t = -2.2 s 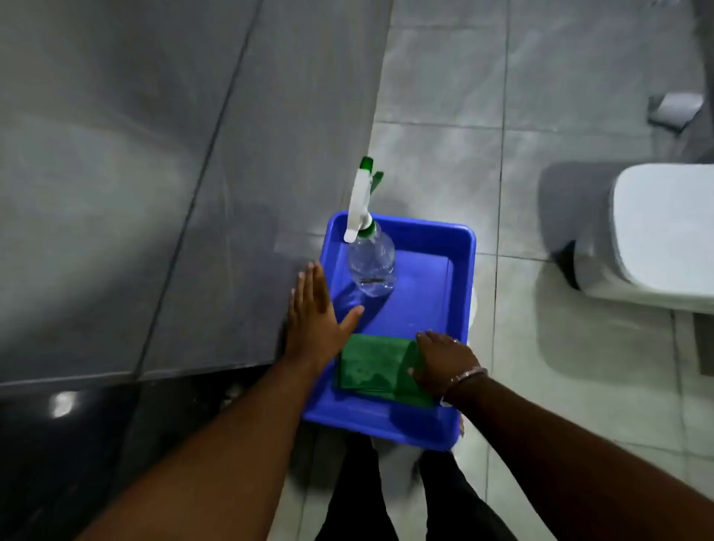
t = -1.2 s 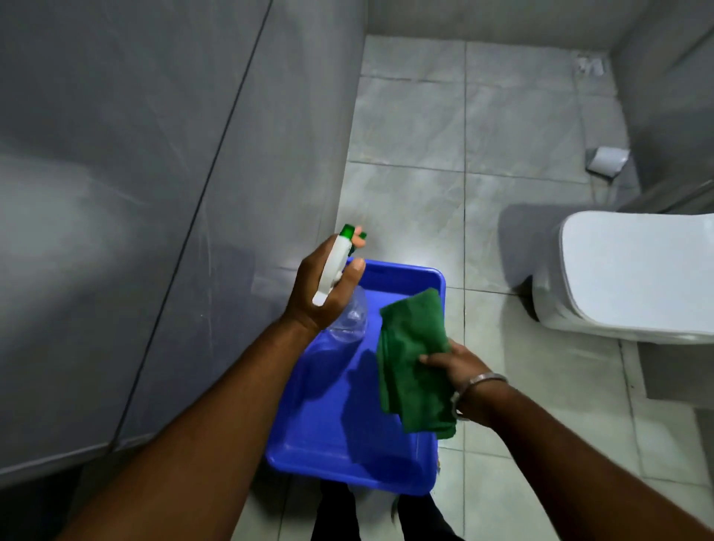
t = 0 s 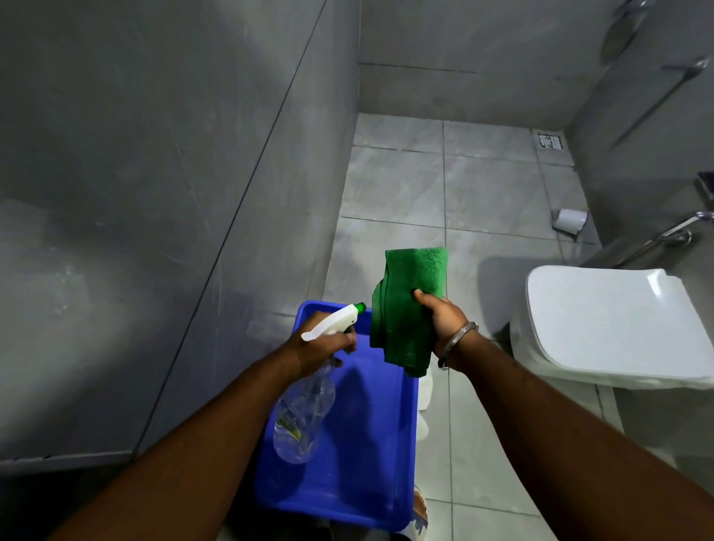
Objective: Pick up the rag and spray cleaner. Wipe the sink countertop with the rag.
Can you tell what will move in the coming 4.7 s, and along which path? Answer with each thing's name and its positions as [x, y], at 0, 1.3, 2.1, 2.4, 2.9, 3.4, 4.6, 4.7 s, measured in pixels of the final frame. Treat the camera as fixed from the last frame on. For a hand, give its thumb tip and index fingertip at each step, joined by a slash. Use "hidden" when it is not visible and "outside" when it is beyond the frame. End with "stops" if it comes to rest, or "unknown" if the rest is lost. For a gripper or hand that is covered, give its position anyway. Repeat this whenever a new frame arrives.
green rag: [408, 309] [406, 372] outside outside outside outside [40, 471] [29, 467]
clear spray bottle with white and green nozzle: [311, 388] [328, 365] stops
left hand: [354, 340]/[356, 342] [341, 372]/[308, 340] outside outside outside outside outside outside
right hand: [412, 294]/[403, 294] [412, 347]/[398, 354] outside outside outside outside outside outside

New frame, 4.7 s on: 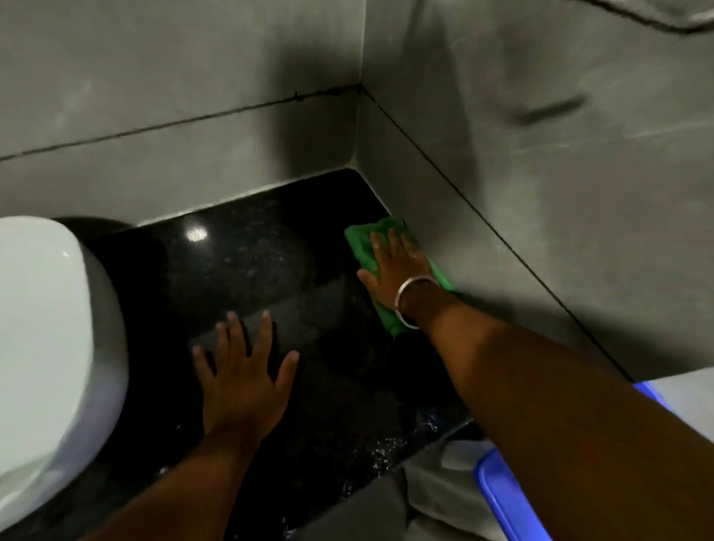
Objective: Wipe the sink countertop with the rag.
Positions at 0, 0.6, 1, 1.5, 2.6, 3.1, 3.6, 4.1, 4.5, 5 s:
green rag: [396, 276] [405, 287] [414, 306] [408, 399] [431, 431] [274, 506] outside outside outside outside
left hand: [291, 355]/[263, 320] [292, 354]/[266, 321] [292, 355]/[265, 321] [296, 357]/[267, 321] [274, 389]/[252, 343] outside outside outside outside outside
right hand: [362, 272]/[379, 235] [369, 281]/[390, 244] [382, 296]/[399, 258] [364, 399]/[377, 345] [399, 433]/[417, 387] [215, 530]/[250, 452] outside/[189, 483] outside/[108, 526] outside outside

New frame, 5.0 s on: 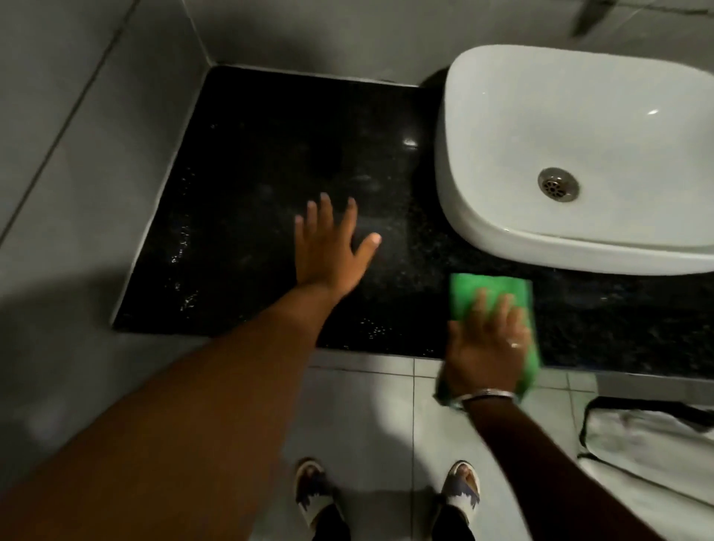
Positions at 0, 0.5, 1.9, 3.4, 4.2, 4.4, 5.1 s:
green rag: [491, 335] [398, 269] [332, 191] [272, 148] [240, 177] [225, 196] [218, 275]
left hand: [372, 238]/[348, 203] [272, 204]/[253, 172] [241, 238]/[179, 230] [241, 238]/[178, 230] [168, 272]/[139, 245] [164, 257]/[134, 232] [244, 245]/[200, 227]
right hand: [455, 325]/[482, 301] [357, 256]/[373, 223] [295, 188]/[304, 156] [246, 154]/[238, 129] [194, 183]/[197, 156] [233, 169]/[237, 138] [283, 167]/[278, 140]

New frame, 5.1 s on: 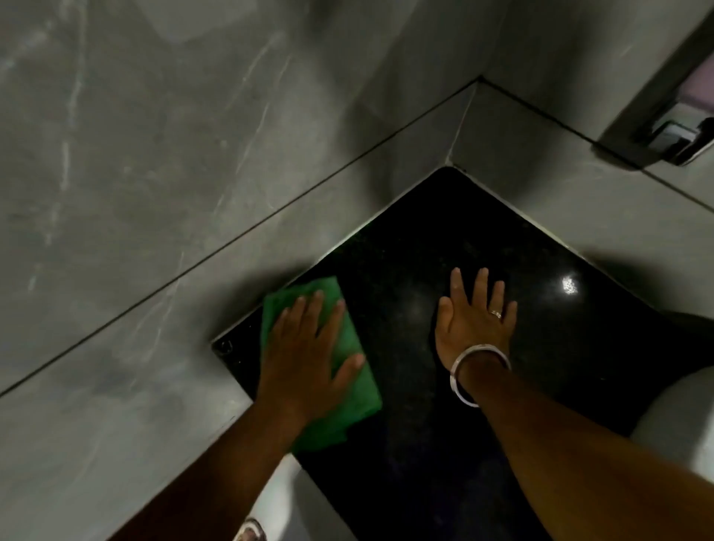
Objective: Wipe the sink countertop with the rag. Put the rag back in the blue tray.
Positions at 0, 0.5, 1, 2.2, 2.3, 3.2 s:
green rag: [319, 360] [294, 357] [309, 364] [324, 409] [325, 410] hidden
left hand: [360, 355]/[337, 304] [327, 353]/[314, 302] [344, 368]/[334, 312] [328, 363]/[319, 353] [330, 371]/[327, 368] unknown
right hand: [447, 301]/[461, 270] [447, 305]/[461, 274] [446, 303]/[461, 272] [319, 458]/[301, 491] [332, 465]/[315, 499] unknown

